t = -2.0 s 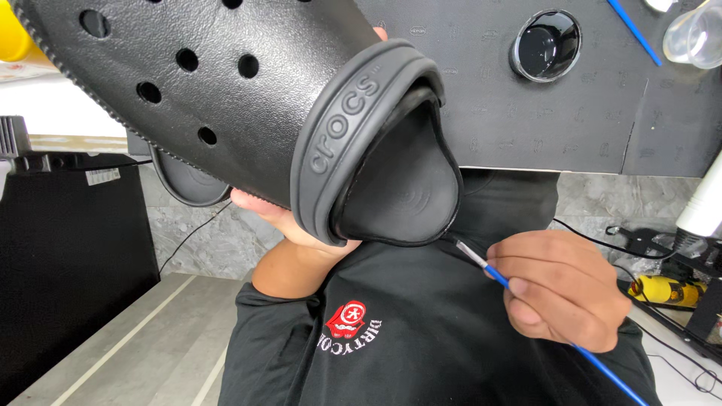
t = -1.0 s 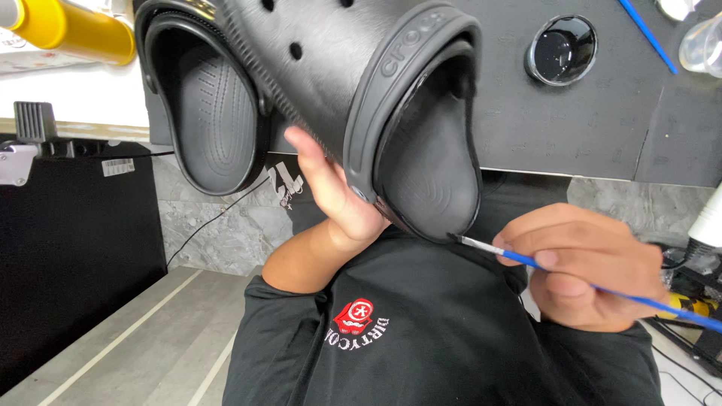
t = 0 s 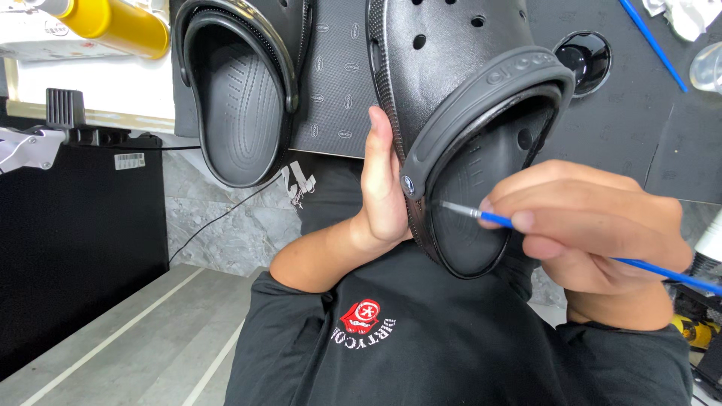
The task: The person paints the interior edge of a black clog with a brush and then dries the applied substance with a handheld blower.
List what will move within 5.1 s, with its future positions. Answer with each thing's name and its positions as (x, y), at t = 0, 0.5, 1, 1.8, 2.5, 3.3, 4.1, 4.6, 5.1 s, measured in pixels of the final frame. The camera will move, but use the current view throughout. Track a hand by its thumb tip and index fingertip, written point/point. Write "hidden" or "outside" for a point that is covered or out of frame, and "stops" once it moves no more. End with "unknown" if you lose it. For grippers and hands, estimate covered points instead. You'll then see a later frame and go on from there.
black clog with gray strap: (465, 107) (465, 112) (461, 111) (452, 100) (452, 96) (463, 101) (466, 102) stops
blue paintbrush with black tip: (587, 250) (594, 254) (620, 248) (677, 252) (710, 244) (702, 247) outside outside outside
left hand: (371, 110)/(470, 111) (366, 118)/(455, 110) (370, 121)/(468, 121) (366, 128)/(466, 129) (360, 123)/(468, 124) (370, 116)/(481, 124) (372, 117)/(483, 125) (373, 109)/(504, 129) (376, 106)/(509, 131)
right hand: (521, 247)/(521, 215) (534, 241)/(540, 210) (569, 229)/(582, 200) (625, 235)/(633, 190) (691, 223)/(685, 182) (656, 197)/(667, 182) (669, 195)/(674, 163) (714, 190)/(704, 164) outside

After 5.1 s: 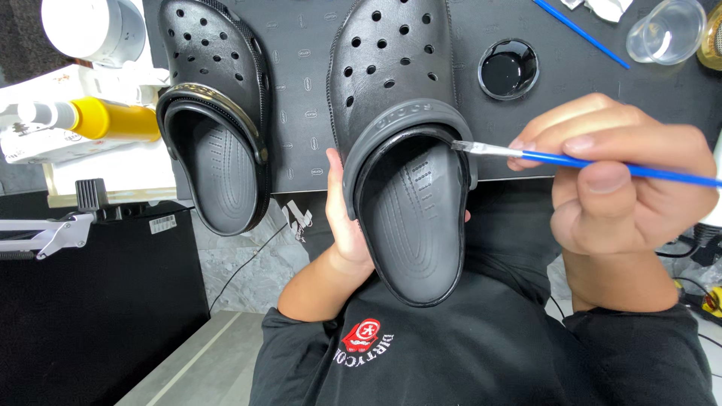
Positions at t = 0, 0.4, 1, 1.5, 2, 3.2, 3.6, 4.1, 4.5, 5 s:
black clog with gray strap: (402, 130) (402, 130) (394, 128) (387, 127) (381, 129) (323, 85) (325, 80) (332, 77) (336, 86) (339, 93)
blue paintbrush with black tip: (598, 166) (608, 156) (598, 169) (585, 217) (588, 235) (611, 130) (607, 103) (593, 94) (615, 104) (610, 91)
white and gold hair dryer: (714, 205) (714, 205) (714, 205) (714, 205) (714, 205) (714, 205) (714, 205) (714, 205) (714, 205) outside
left hand: (321, 148)/(441, 147) (322, 147)/(440, 150) (316, 146)/(430, 143) (311, 147)/(423, 143) (311, 143)/(426, 134) (263, 124)/(363, 81) (261, 121)/(357, 67) (266, 120)/(364, 69) (268, 128)/(365, 74) (268, 130)/(364, 73)
right hand: (597, 168)/(589, 143) (603, 144)/(591, 139) (580, 158)/(564, 156) (558, 202)/(547, 191) (543, 216)/(531, 205) (582, 117)/(600, 113) (601, 117)/(594, 103) (592, 111)/(587, 102) (587, 127)/(623, 100) outside

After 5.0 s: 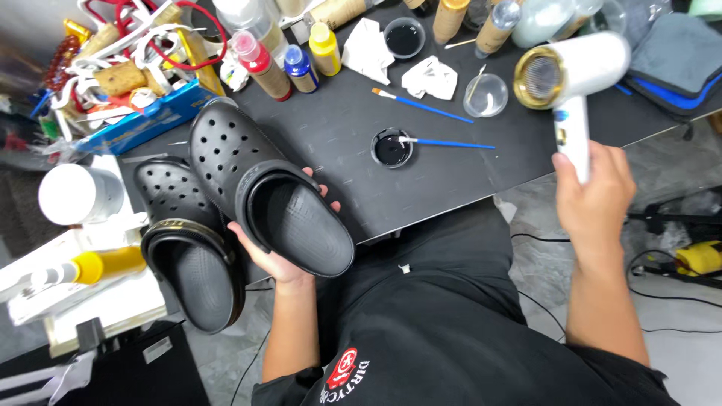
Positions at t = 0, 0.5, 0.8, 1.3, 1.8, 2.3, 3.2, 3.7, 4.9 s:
black clog with gray strap: (269, 186) (261, 186) (267, 194) (295, 153) (296, 163) (299, 163) (297, 171) stops
white and gold hair dryer: (573, 81) (532, 213) (441, 298) (458, 240) (429, 166) (398, 177) (392, 146) (392, 157) (409, 130)
left hand: (223, 225)/(283, 169) (222, 230)/(280, 173) (230, 232)/(292, 179) (261, 188)/(311, 160) (267, 193)/(305, 168) (268, 191)/(310, 167) (265, 194)/(309, 170) (264, 198)/(307, 174) (265, 198)/(318, 174)
right hand: (561, 162)/(579, 152) (531, 218)/(509, 196) (480, 269)/(457, 261) (453, 266)/(442, 225) (431, 213)/(431, 205) (415, 209)/(414, 182) (411, 219)/(414, 175) (407, 211)/(402, 171) (396, 179)/(403, 163)

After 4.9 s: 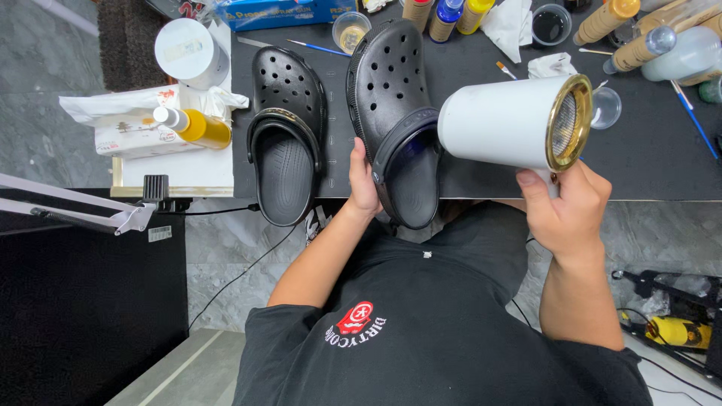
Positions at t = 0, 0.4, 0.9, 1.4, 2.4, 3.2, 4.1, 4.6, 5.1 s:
white and gold hair dryer: (513, 124) (484, 147) (475, 174) (460, 197) (515, 163) (502, 161) (517, 144) (527, 137) (514, 171)
right hand: (520, 168)/(533, 155) (502, 176)/(517, 161) (512, 191)/(518, 175) (501, 208)/(507, 192) (525, 195)/(539, 184) (520, 187)/(534, 174) (521, 186)/(535, 174) (528, 181)/(539, 175) (522, 206)/(529, 196)

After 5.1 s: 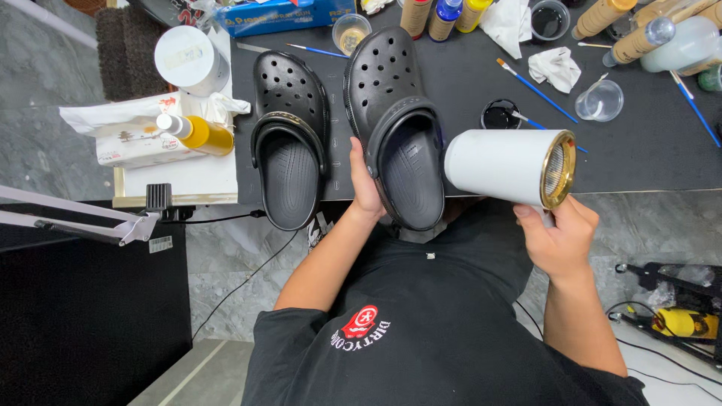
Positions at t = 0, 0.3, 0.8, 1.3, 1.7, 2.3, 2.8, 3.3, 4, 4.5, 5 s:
black clog with gray strap: (395, 124) (403, 127) (404, 131) (403, 137) (406, 136) (403, 137) (391, 145) (358, 191) (361, 196) (347, 176) (320, 183)
white and gold hair dryer: (510, 167) (527, 172) (525, 151) (512, 147) (507, 202) (488, 211) (502, 200) (504, 212) (486, 236) (467, 263) (469, 271)
left hand: (351, 139)/(411, 132) (365, 145)/(413, 139) (369, 151)/(399, 136) (371, 155)/(404, 141) (381, 166)/(387, 127) (375, 163)/(390, 132) (369, 183)/(407, 161) (373, 249)/(383, 192) (371, 255)/(376, 196) (333, 243)/(354, 197) (294, 244)/(345, 190)
right hand: (518, 201)/(525, 190) (529, 205)/(536, 197) (524, 188)/(529, 184) (523, 179)/(533, 168) (538, 215)/(545, 197) (512, 210)/(525, 200) (517, 212)/(526, 203) (515, 237)/(513, 232) (511, 250)/(517, 244) (492, 274)/(503, 270) (491, 283)/(500, 282)

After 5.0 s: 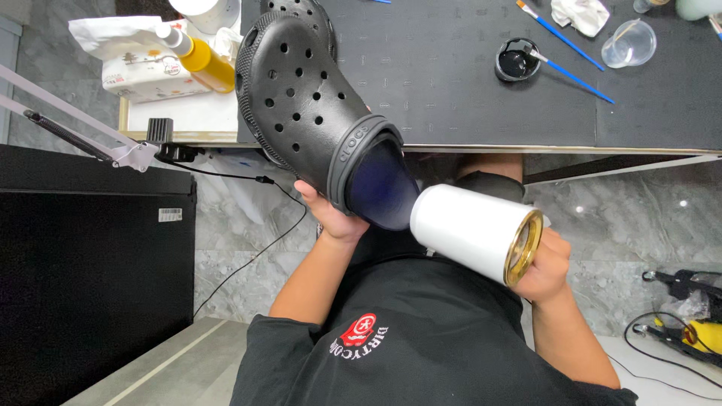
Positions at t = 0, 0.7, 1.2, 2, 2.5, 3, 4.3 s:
black clog with gray strap: (325, 124) (293, 146) (295, 152) (298, 166) (300, 160) (295, 155) (286, 169)
white and gold hair dryer: (475, 233) (476, 255) (482, 243) (480, 226) (474, 240) (464, 242) (483, 237)
left hand: (294, 185)/(351, 137) (252, 200)/(311, 125) (252, 202)/(308, 126) (256, 215)/(311, 133) (263, 218)/(319, 138) (275, 214)/(324, 152) (252, 220)/(314, 146)
right hand: (498, 247)/(507, 245) (503, 261)/(507, 254) (500, 257)/(507, 248) (494, 252)/(502, 244) (494, 257)/(496, 250) (486, 254)/(488, 247) (488, 255)/(489, 243)

